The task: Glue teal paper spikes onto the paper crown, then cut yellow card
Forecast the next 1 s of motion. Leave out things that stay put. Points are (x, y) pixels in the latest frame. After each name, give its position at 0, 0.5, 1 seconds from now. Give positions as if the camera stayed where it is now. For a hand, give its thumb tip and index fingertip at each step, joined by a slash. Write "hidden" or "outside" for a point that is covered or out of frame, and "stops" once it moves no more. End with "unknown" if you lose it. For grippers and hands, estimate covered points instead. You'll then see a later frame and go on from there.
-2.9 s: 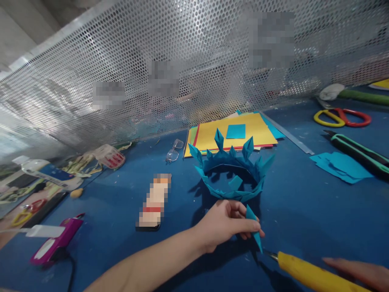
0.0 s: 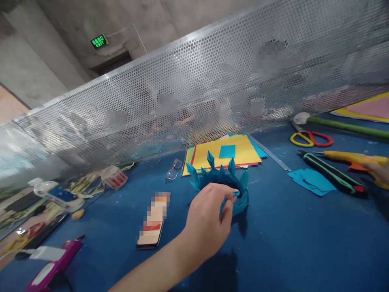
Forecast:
left hand: (227, 198)/(235, 203) (229, 198)/(244, 187) (231, 203)/(240, 192)

